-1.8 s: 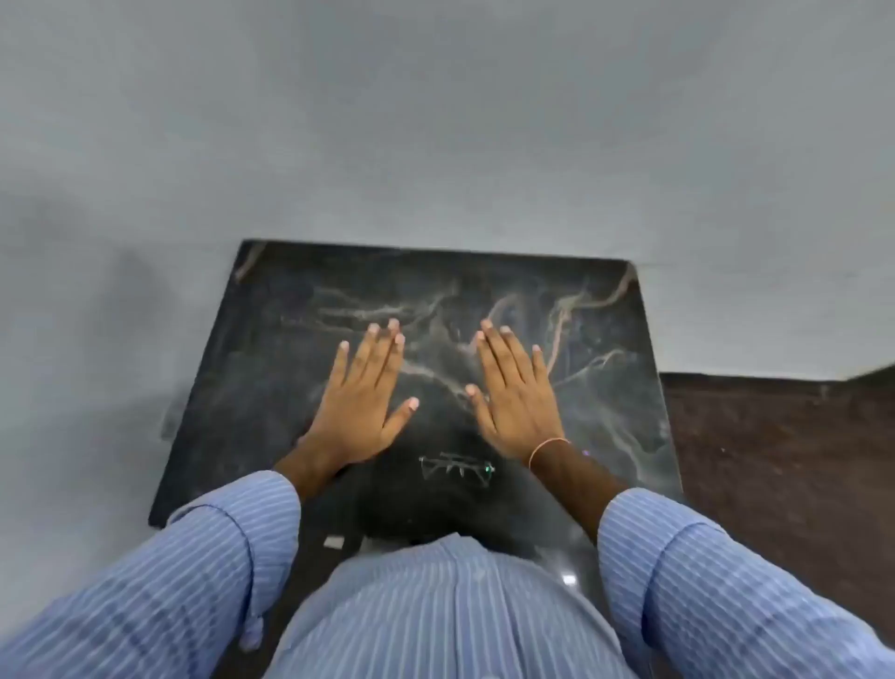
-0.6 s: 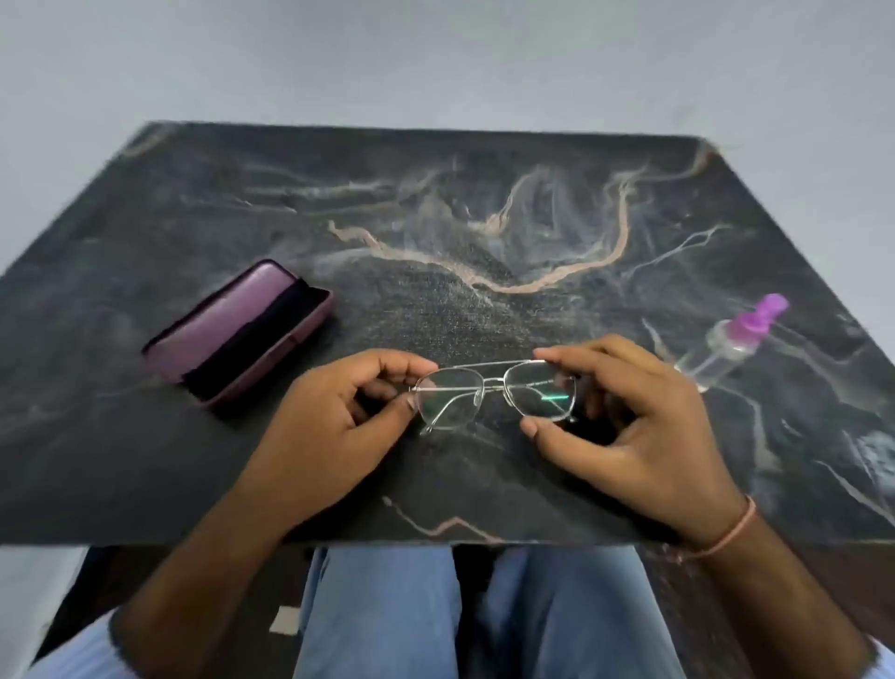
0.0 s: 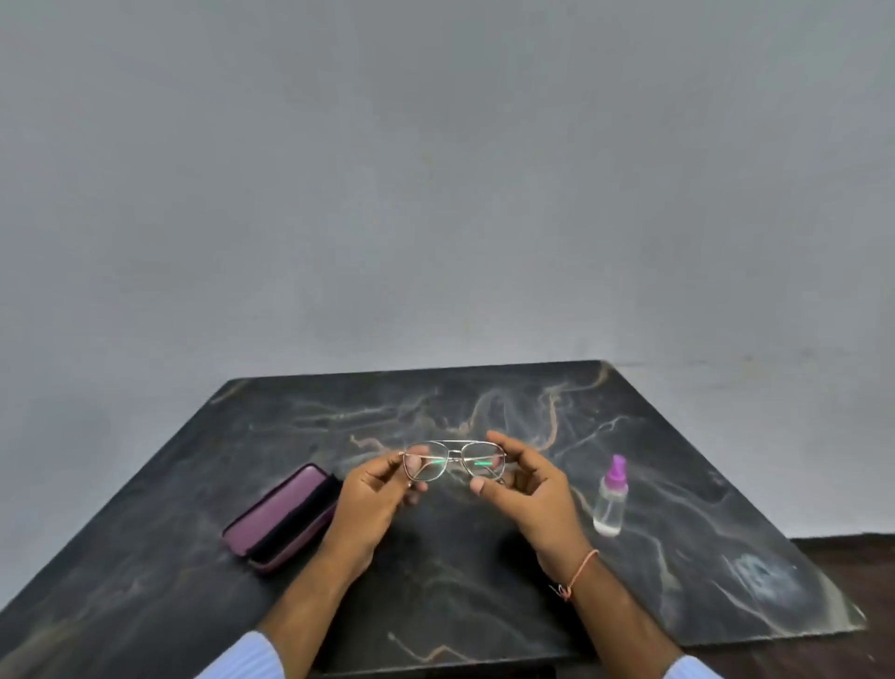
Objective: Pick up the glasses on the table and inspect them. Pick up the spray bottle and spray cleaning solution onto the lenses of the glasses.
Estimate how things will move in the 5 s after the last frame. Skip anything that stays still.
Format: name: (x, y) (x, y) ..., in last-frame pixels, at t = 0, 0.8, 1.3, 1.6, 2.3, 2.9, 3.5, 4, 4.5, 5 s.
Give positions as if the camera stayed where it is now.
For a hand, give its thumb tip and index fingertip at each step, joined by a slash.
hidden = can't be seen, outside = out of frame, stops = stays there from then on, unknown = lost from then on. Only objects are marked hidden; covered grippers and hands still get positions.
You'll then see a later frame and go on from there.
metal-framed eyeglasses: (454, 459) (437, 461) (447, 463) (457, 460) (473, 459) (475, 461) (476, 473) (469, 469) (458, 460) (453, 459)
clear spray bottle with purple nozzle: (611, 498) (611, 498) (611, 498) (611, 498) (611, 498) (611, 498) (611, 498) (611, 498) (611, 498) (592, 495)
left hand: (417, 459)/(431, 449) (403, 460)/(421, 449) (401, 472)/(418, 457) (405, 470)/(424, 459) (408, 462)/(419, 449) (415, 469)/(423, 453) (454, 513)/(448, 451) (456, 499)/(443, 442) (449, 490)/(438, 439) (445, 488)/(434, 438)
right hand: (472, 489)/(484, 438) (478, 485)/(481, 446) (492, 470)/(491, 449) (504, 464)/(500, 443) (515, 456)/(518, 437) (533, 460)/(530, 435) (528, 464)/(524, 442) (518, 466)/(520, 436) (584, 502)/(643, 461) (577, 504)/(600, 448)

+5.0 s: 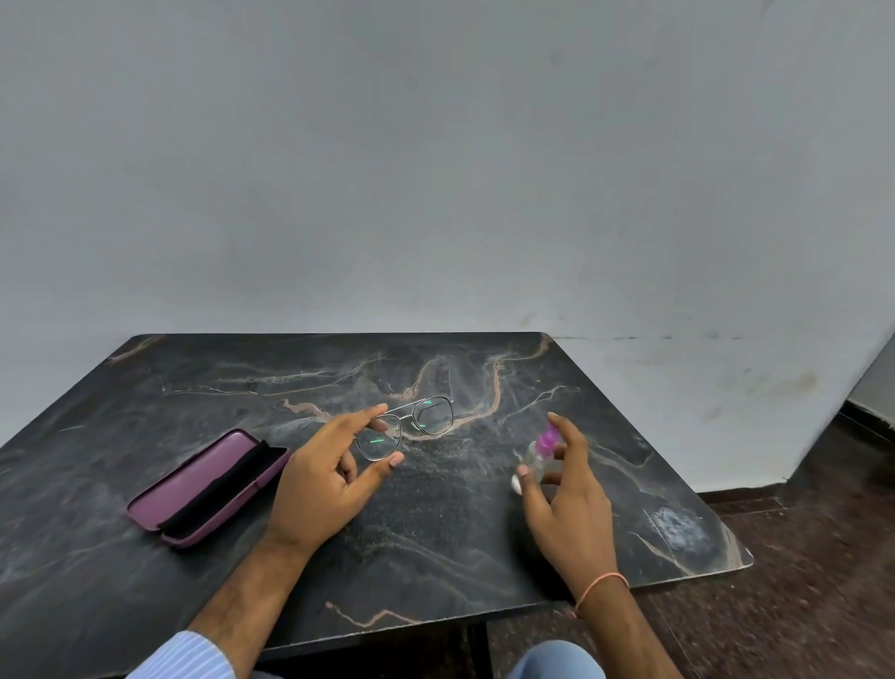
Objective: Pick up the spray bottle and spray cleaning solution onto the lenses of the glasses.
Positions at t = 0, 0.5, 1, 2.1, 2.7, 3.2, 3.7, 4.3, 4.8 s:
metal-framed eyeglasses: (404, 424) (405, 428) (406, 428) (408, 431) (411, 430) (413, 428) (410, 430) (361, 382) (367, 379)
clear spray bottle with purple nozzle: (536, 459) (508, 494) (482, 453) (459, 445) (458, 449) (401, 463) (511, 460) (520, 476) (520, 476)
left hand: (391, 454)/(380, 403) (393, 453)/(382, 402) (393, 451)/(383, 403) (397, 453)/(386, 402) (398, 455)/(387, 405) (389, 461)/(387, 404) (396, 450)/(384, 405) (349, 421)/(332, 383) (349, 430)/(347, 381)
right hand: (522, 469)/(548, 414) (509, 481)/(491, 421) (458, 463)/(481, 399) (451, 456)/(446, 411) (452, 462)/(446, 415) (394, 475)/(383, 421) (488, 467)/(500, 430) (482, 479)/(536, 423) (401, 459)/(390, 490)

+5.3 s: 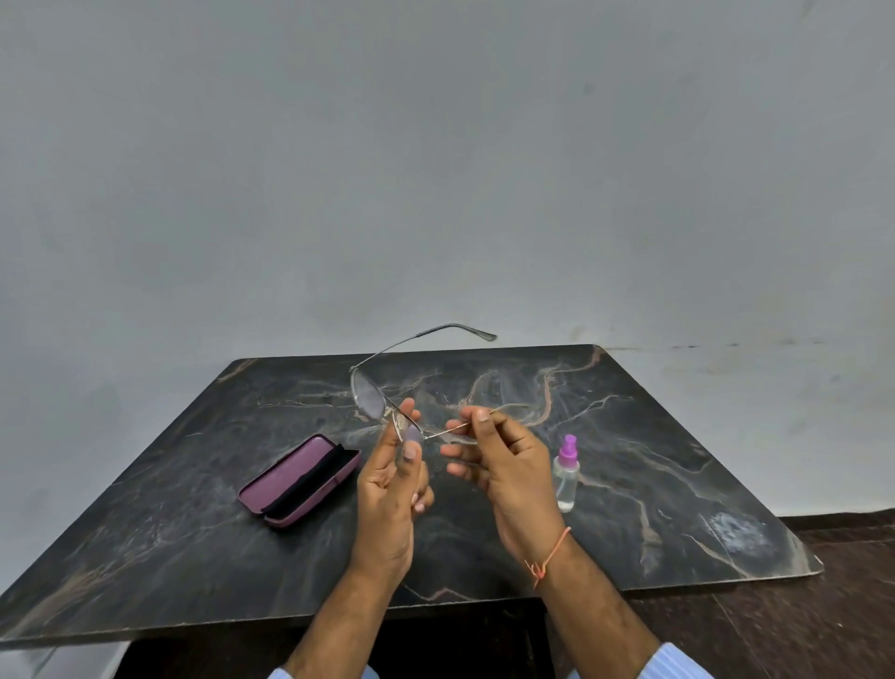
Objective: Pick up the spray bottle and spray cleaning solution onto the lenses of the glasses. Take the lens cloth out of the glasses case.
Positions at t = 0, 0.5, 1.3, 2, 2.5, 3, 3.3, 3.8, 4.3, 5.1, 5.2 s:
metal-framed eyeglasses: (390, 410) (416, 452) (439, 455) (425, 439) (427, 445) (428, 451) (424, 451) (426, 448) (425, 452) (444, 469) (446, 473)
clear spray bottle with purple nozzle: (566, 475) hidden hidden (564, 470) (518, 471) (473, 471) (470, 473) (434, 482) (571, 467) (580, 462) (580, 462)
left hand: (409, 433)/(409, 398) (421, 463)/(401, 414) (437, 488)/(435, 443) (424, 466)/(415, 430) (432, 472)/(424, 434) (433, 481)/(429, 441) (436, 480)/(430, 440) (435, 482)/(432, 440) (436, 481)/(428, 440) (444, 501)/(438, 447) (445, 502)/(440, 447)
right hand: (479, 414)/(458, 414) (487, 392)/(480, 397) (496, 406)/(495, 395) (539, 488)/(579, 434) (507, 493)/(504, 433) (464, 483)/(459, 442) (460, 482)/(455, 439) (426, 491)/(414, 449) (553, 469)/(562, 442) (561, 429)/(529, 474) (540, 439)/(519, 476)

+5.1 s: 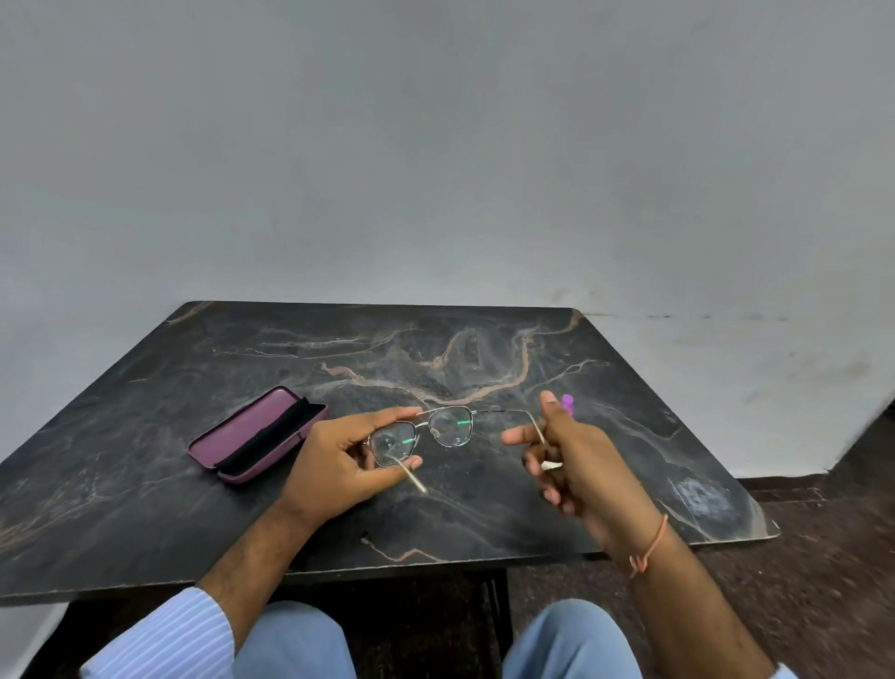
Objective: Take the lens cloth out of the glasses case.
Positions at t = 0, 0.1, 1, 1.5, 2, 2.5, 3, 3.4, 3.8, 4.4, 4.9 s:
metal-framed eyeglasses: (422, 430) (425, 434) (428, 430) (427, 433) (406, 444) stops
black lens cloth: (268, 437) (268, 437) (268, 437) (268, 437) (268, 437) (251, 448) (251, 448) (307, 418) (392, 462) (440, 469) (443, 463)
left hand: (417, 461)/(413, 405) (419, 463)/(415, 405) (407, 452)/(417, 394) (348, 458)/(380, 419) (256, 444)/(240, 411) (272, 466)/(249, 407) (277, 467)/(250, 410) (271, 453)/(257, 412) (362, 435)/(375, 441) (409, 448)/(400, 423) (420, 443)/(426, 442)
right hand: (547, 391)/(509, 437) (523, 401)/(498, 438) (487, 449)/(480, 456) (488, 449)/(483, 463) (423, 408)/(431, 414) (277, 433)/(305, 428) (281, 435)/(299, 435) (337, 395)/(341, 403) (409, 430)/(414, 437) (457, 439)/(460, 450) (475, 430)/(470, 410)

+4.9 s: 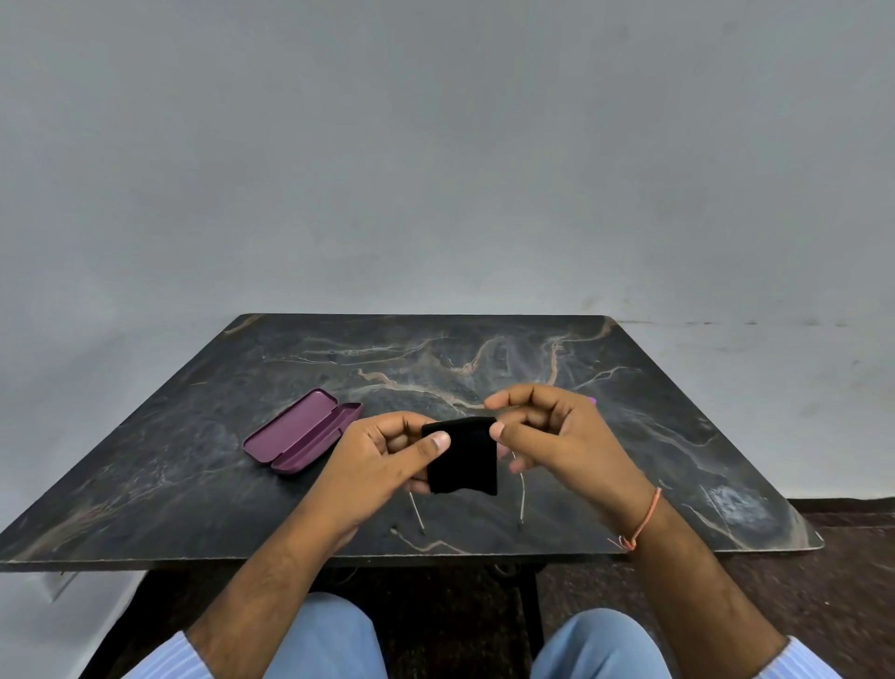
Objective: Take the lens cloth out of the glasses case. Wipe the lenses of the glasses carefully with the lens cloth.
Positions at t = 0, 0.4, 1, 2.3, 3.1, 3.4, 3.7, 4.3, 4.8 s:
metal-framed eyeglasses: (420, 507) (420, 507) (420, 507) (445, 412) (449, 433) (447, 433) stops
black lens cloth: (461, 455) (464, 457) (536, 453) (481, 452) (478, 430) (475, 428) (466, 438) (485, 438) (489, 438)
left hand: (442, 437)/(448, 437) (446, 429)/(452, 425) (396, 457)/(409, 441) (394, 382)/(393, 380) (439, 467)/(433, 415) (435, 463)/(426, 412) (429, 461)/(418, 414) stops
right hand: (493, 426)/(489, 408) (468, 442)/(455, 437) (538, 443)/(525, 437) (497, 423)/(472, 437) (488, 422)/(468, 428) (490, 424)/(467, 428) (485, 422)/(459, 429) (488, 424)/(473, 425) (490, 422)/(480, 422)

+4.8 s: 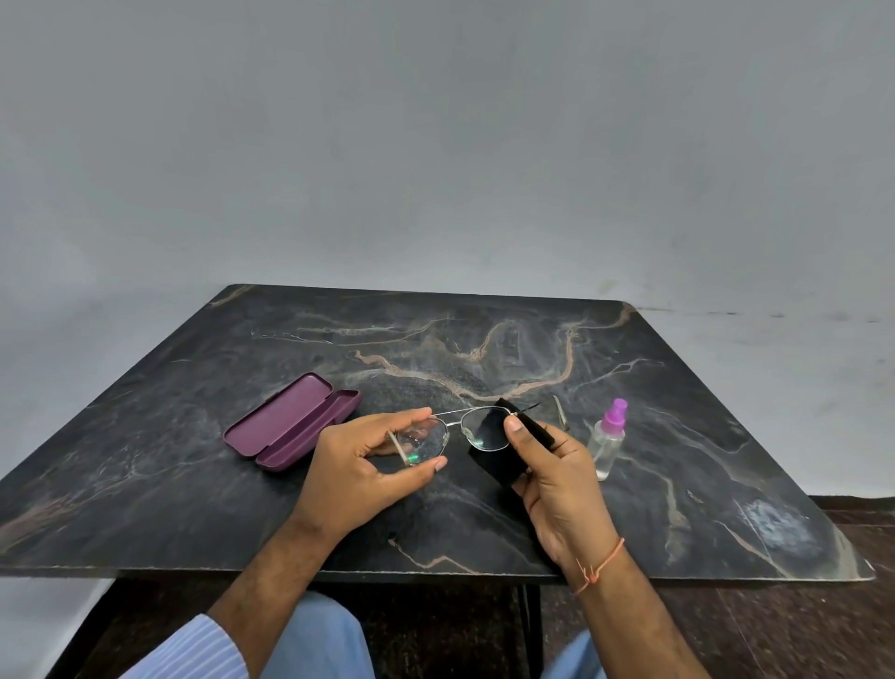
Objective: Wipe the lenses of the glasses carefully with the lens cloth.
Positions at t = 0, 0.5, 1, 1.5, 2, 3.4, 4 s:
metal-framed eyeglasses: (454, 431) (456, 433) (458, 435) (457, 434) (457, 434) (461, 426) (465, 411)
black lens cloth: (505, 442) (503, 436) (502, 428) (497, 426) (491, 424) (491, 446) (475, 419)
right hand: (506, 424)/(494, 422) (508, 424)/(492, 421) (508, 425)/(496, 416) (508, 423)/(490, 418) (507, 424)/(486, 418) (510, 414)/(480, 429) (539, 406)/(476, 410)

